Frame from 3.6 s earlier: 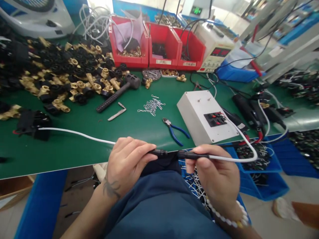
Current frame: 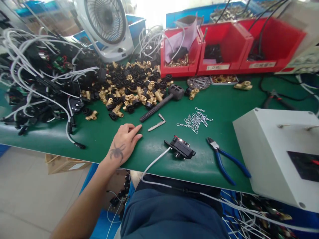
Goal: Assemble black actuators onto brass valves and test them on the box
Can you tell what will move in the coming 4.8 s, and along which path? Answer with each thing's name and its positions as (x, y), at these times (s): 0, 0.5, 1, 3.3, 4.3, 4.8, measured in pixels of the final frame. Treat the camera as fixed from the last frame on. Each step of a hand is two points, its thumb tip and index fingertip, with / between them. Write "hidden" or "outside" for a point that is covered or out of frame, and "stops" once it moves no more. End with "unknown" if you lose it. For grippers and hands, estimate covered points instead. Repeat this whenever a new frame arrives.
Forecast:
brass valve with black collar: hidden hidden hidden (198, 188) (199, 196) (207, 188)
left hand: (139, 132)/(140, 126) (137, 152)/(137, 137) (137, 172)/(138, 158) (196, 197)/(193, 169) (175, 158)/(180, 171) (195, 151)/(185, 145)

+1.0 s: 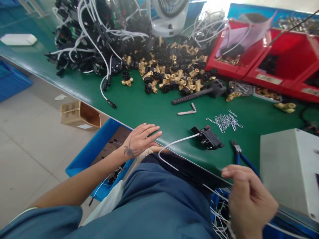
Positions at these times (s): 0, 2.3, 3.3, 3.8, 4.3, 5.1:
black actuator with white cable: (208, 138) (208, 138) (208, 138) (211, 140) (206, 127) (198, 124)
brass valve with black collar: hidden (231, 170) (231, 176) (239, 174) (228, 168) (228, 154)
left hand: (157, 146)/(161, 135) (226, 176)/(233, 154) (223, 139)/(222, 151) (223, 146)/(213, 139) (205, 110)/(213, 115) (193, 105)/(203, 113)
right hand: (236, 170)/(225, 178) (225, 183)/(222, 154) (222, 187)/(229, 166) (243, 189)/(238, 166) (234, 179)/(228, 161) (237, 159)/(226, 150)

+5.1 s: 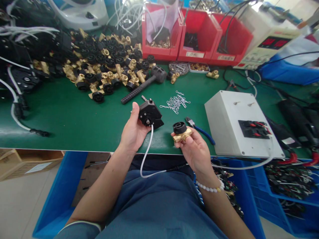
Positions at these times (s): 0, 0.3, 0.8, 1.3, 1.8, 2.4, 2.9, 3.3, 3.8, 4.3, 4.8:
black actuator with white cable: (150, 115) (150, 114) (154, 115) (166, 122) (179, 119) (189, 133) (179, 129) (192, 134) (155, 120) (158, 122) (164, 124)
brass valve with black collar: (181, 133) (181, 133) (172, 143) (173, 148) (181, 141) (196, 159) (184, 152) (193, 159) (162, 134) (164, 137) (169, 141)
left hand: (134, 99)/(150, 104) (132, 100)/(149, 102) (139, 103)/(152, 100) (161, 129)/(166, 104) (185, 155)/(173, 109) (190, 162)/(188, 126) (180, 156)/(173, 124) (190, 163)/(189, 128) (161, 139)/(151, 115) (165, 142)/(154, 117) (170, 146)/(160, 117)
right hand: (186, 135)/(181, 129) (185, 136)/(181, 130) (179, 142)/(172, 129) (182, 149)/(171, 138) (190, 140)/(181, 130) (220, 122)/(193, 118) (206, 116)/(181, 115) (251, 127)/(198, 124) (174, 107)/(172, 102) (172, 117)/(166, 120) (184, 113)/(182, 114)

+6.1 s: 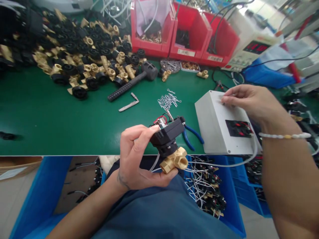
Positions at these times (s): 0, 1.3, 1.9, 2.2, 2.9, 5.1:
black actuator with white cable: (167, 132) (155, 125) (159, 127) stops
brass valve with black collar: (173, 159) (161, 143) stops
blue-handled cutting pliers: (191, 135) (191, 135) (191, 135) (191, 135) (191, 135) (251, 121)
metal retaining clip: hidden (184, 113) (164, 132) (160, 133) stops
left hand: (174, 165)/(158, 124) (160, 149)/(153, 119) (162, 149)/(156, 119) stops
right hand: (223, 100)/(227, 97) (184, 120)/(184, 111) (170, 131)/(167, 129) (167, 131)/(163, 133) (179, 135)/(191, 120) (211, 122)/(207, 112)

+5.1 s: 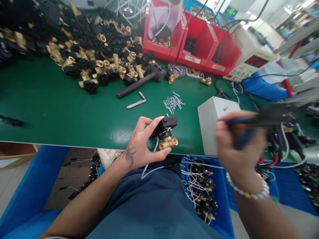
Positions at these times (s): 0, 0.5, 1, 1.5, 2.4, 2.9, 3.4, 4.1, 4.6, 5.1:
black actuator with white cable: (165, 125) (166, 126) (167, 126) (167, 126) (166, 127) (168, 127) (168, 127) (168, 127) (175, 131) (172, 129)
brass valve with black collar: (168, 142) (168, 142) (169, 143) (168, 143) (168, 143) (169, 145) (168, 145) (168, 145) (179, 145) (178, 143)
blue-handled cutting pliers: (254, 125) (187, 134) (260, 119) (226, 127) (189, 135) (252, 123) (271, 127) (308, 135) (197, 131) (197, 131)
metal retaining clip: (167, 131) (168, 132) (168, 133) (168, 132) (169, 133) (169, 133) (169, 133) (169, 134) (180, 136) hidden
left hand: (167, 147)/(166, 117) (167, 147)/(166, 118) (167, 148)/(167, 118) (167, 147)/(167, 118) (166, 147)/(167, 118) (166, 149)/(168, 119) (166, 149)/(168, 119) (167, 149)/(168, 119) (179, 149)/(170, 122) (152, 153)/(153, 151)
right hand: (217, 124)/(214, 115) (201, 128)/(198, 124) (221, 120)/(219, 115) unknown

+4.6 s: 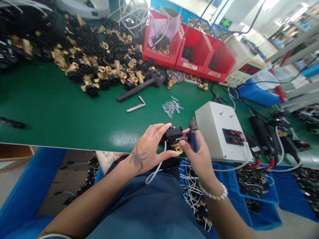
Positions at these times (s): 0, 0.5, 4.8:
black actuator with white cable: (172, 134) (170, 132) (166, 130)
brass valve with black collar: (177, 147) (176, 146) (166, 145)
metal retaining clip: (177, 139) hidden (166, 134)
left hand: (177, 151)/(168, 125) (150, 156)/(152, 153) (166, 151)/(166, 124)

